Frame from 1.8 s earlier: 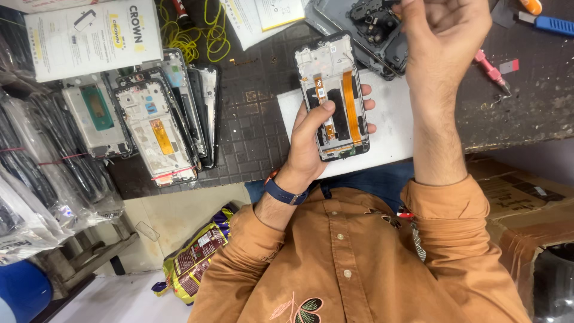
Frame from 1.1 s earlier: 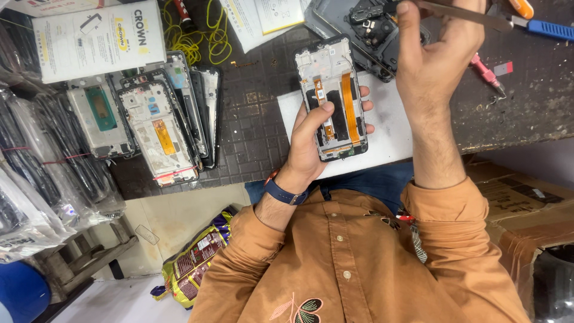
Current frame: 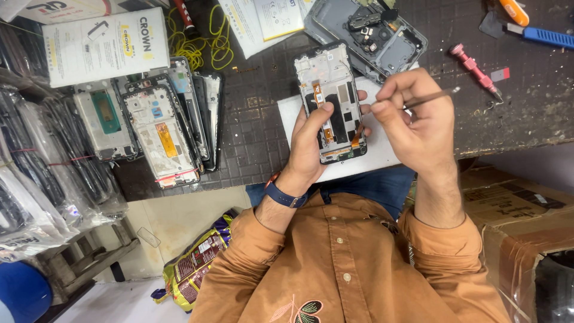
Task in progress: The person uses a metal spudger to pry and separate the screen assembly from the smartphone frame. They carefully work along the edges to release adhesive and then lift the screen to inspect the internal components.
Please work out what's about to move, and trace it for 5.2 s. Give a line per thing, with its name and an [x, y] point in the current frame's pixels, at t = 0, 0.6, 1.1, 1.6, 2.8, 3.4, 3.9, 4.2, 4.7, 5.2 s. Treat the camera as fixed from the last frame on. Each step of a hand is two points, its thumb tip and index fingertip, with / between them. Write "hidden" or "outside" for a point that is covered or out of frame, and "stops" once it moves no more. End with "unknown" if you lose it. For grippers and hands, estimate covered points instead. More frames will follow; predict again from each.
smartphone screen and frame assembly: [330, 103] [334, 104] [333, 105] [331, 103] [343, 109] [347, 110] [348, 110] [343, 106] [331, 102] [330, 102]
metal tweezers (prying tool): [426, 99] [519, 120] [487, 26] [459, 28] [372, 67] [376, 75] [375, 65] [401, 72] [457, 102] [504, 147]
orange flex ribbon cable: [361, 126] [458, 107] [399, 42] hidden hidden hidden hidden hidden hidden hidden
thin black antenna wire: hidden hidden hidden hidden hidden hidden hidden hidden [406, 137] [443, 176]
left hand: [327, 102]/[346, 83] [337, 105]/[344, 85] [337, 105]/[350, 86] [334, 104]/[348, 86] [350, 118]/[344, 98] [354, 124]/[344, 109] [356, 125]/[344, 111] [350, 117]/[343, 101] [338, 108]/[337, 85] [337, 108]/[332, 84]
right hand: [371, 97]/[380, 88] [463, 106]/[464, 100] [447, 23]/[449, 35] [435, 29]/[447, 10] [363, 68]/[377, 71] [374, 84]/[381, 87] [375, 80]/[388, 79] [393, 90]/[400, 95] [436, 127]/[436, 130] [471, 160]/[470, 158]

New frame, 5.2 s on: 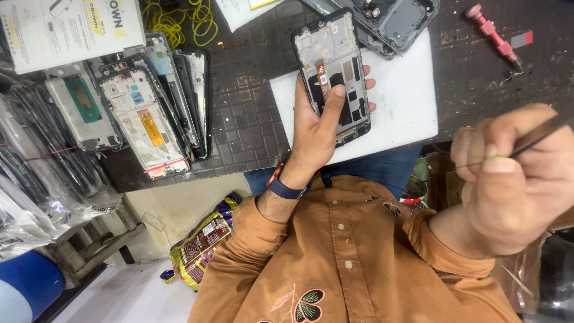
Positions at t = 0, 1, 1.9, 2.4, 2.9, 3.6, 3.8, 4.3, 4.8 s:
metal tweezers (prying tool): [541, 134] hidden [470, 124] [444, 142] [438, 141] [444, 123] [444, 123] [434, 139] [439, 115]
left hand: [339, 86]/[333, 58] [338, 87]/[335, 61] [328, 86]/[343, 55] [327, 86]/[342, 55] [307, 81]/[341, 57] [306, 78]/[345, 61] [307, 77]/[342, 55] [309, 79]/[338, 55] [303, 77]/[346, 64]
right hand: [498, 151]/[496, 146] outside [438, 127]/[448, 120] [409, 143]/[425, 132] [403, 138]/[418, 127] [414, 116]/[426, 111] [412, 117]/[427, 110] [394, 131]/[409, 121] [402, 111]/[413, 103]

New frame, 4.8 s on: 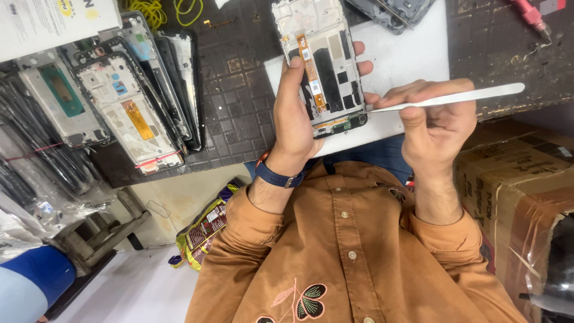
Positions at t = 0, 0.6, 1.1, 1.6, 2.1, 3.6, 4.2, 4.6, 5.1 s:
smartphone screen and frame assembly: [320, 63] [313, 64] [300, 92] [303, 98] [304, 98] [305, 98] [304, 99] [306, 97] [292, 87]
metal tweezers (prying tool): [447, 99] [456, 109] [431, 161] [413, 147] [415, 145] [398, 142] [397, 141] [409, 139] [423, 151]
small green circuit board: [346, 125] [347, 120] [361, 91] [364, 81] [365, 81] [366, 82] [367, 80] [370, 83] [353, 89]
left hand: [293, 57]/[342, 40] [292, 66]/[336, 40] [324, 129]/[303, 73] [336, 124]/[305, 76] [336, 125]/[306, 79] [340, 122]/[308, 81] [340, 124]/[303, 82] [340, 128]/[306, 81] [309, 106]/[296, 55]
right hand: [404, 95]/[418, 84] [415, 114]/[430, 100] [401, 155]/[421, 141] [385, 134]/[413, 128] [383, 125]/[415, 118] [377, 124]/[395, 117] [380, 128]/[399, 121] [405, 129]/[426, 122] [411, 141]/[430, 123]

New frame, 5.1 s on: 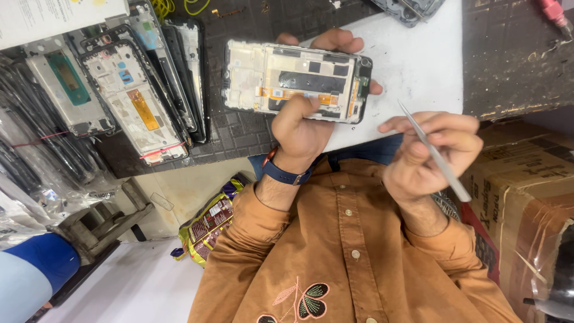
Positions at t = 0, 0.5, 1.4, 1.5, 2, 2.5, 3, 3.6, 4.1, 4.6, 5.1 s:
smartphone screen and frame assembly: [299, 82] [305, 79] [307, 79] [306, 79] [313, 83] [314, 76] [309, 74] [305, 76] [307, 79] [308, 80] [314, 72]
metal tweezers (prying tool): [434, 152] [480, 89] [437, 98] [432, 100] [420, 120] [343, 87] [322, 77] [427, 67] [426, 78] [424, 85] [347, 85]
small green circuit board: [362, 84] [359, 112] [360, 115] [359, 115] [361, 117] hidden hidden [361, 113] [362, 116] [363, 119] hidden
left hand: [316, 101]/[304, 48] [300, 99]/[337, 58] [315, 108]/[339, 56] [317, 108]/[339, 56] [334, 116]/[347, 62] [332, 116]/[342, 50] [331, 98]/[329, 47] [272, 90]/[333, 50] [273, 92]/[332, 53] [277, 94]/[336, 55] [303, 101]/[335, 51]
right hand: [422, 141]/[443, 122] [442, 92]/[457, 66] [383, 104]/[398, 93] [381, 104]/[396, 94] [373, 103]/[384, 102] [360, 107]/[353, 82] [348, 95]/[344, 80] [384, 86]/[394, 82] [380, 93]/[390, 89] [375, 96]/[386, 91] [357, 110]/[358, 84]

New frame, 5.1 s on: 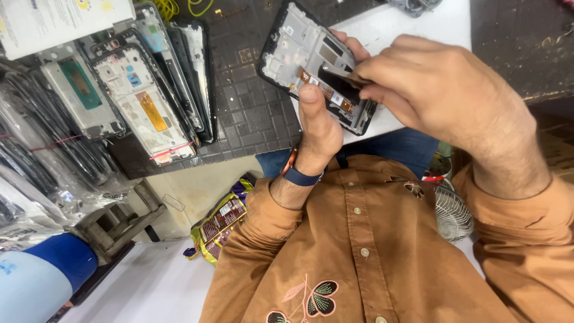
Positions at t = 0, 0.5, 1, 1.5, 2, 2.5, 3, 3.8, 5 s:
smartphone screen and frame assembly: [318, 67] [316, 72] [317, 70] [318, 70] [320, 67] [322, 69] [318, 72] [316, 75] [321, 81]
metal tweezers (prying tool): [352, 78] [328, 83] [328, 85] [326, 83] [357, 77] [342, 75] [338, 66] [476, 61] [445, 71]
small green circuit board: hidden hidden hidden hidden [371, 115] [370, 116] [368, 116] [366, 120] [365, 129]
left hand: [308, 95]/[339, 46] [300, 105]/[334, 45] [291, 107]/[333, 45] [278, 98]/[331, 43] [268, 90]/[341, 49] [270, 90]/[342, 46] [262, 82]/[329, 43] [240, 69]/[338, 46] [253, 59]/[350, 52]
right hand: [362, 102]/[362, 76] [364, 97]/[367, 85] [362, 94]/[371, 86] [353, 94]/[367, 80] [366, 101]/[372, 84] [359, 101]/[365, 83] [338, 93]/[350, 77] [446, 85]/[434, 72] [412, 98]/[410, 86]

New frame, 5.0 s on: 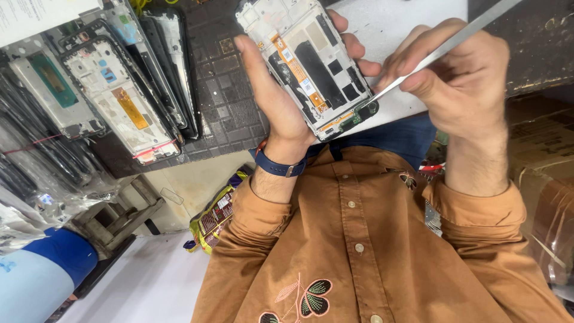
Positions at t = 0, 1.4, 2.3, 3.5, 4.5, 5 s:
smartphone screen and frame assembly: [308, 66] [306, 62] [306, 48] [299, 46] stops
metal tweezers (prying tool): [444, 49] [446, 50] hidden [491, 100] [464, 113] [450, 122]
left hand: [231, 43]/[338, 31] [227, 40]/[327, 18] [228, 36]/[332, 14] [224, 44]/[333, 17] [223, 46]/[326, 16] [224, 49]/[325, 18]
right hand: [407, 82]/[405, 68] [416, 65]/[420, 66] outside [454, 95]/[454, 63] [421, 104]/[456, 90] [409, 100]/[433, 90]

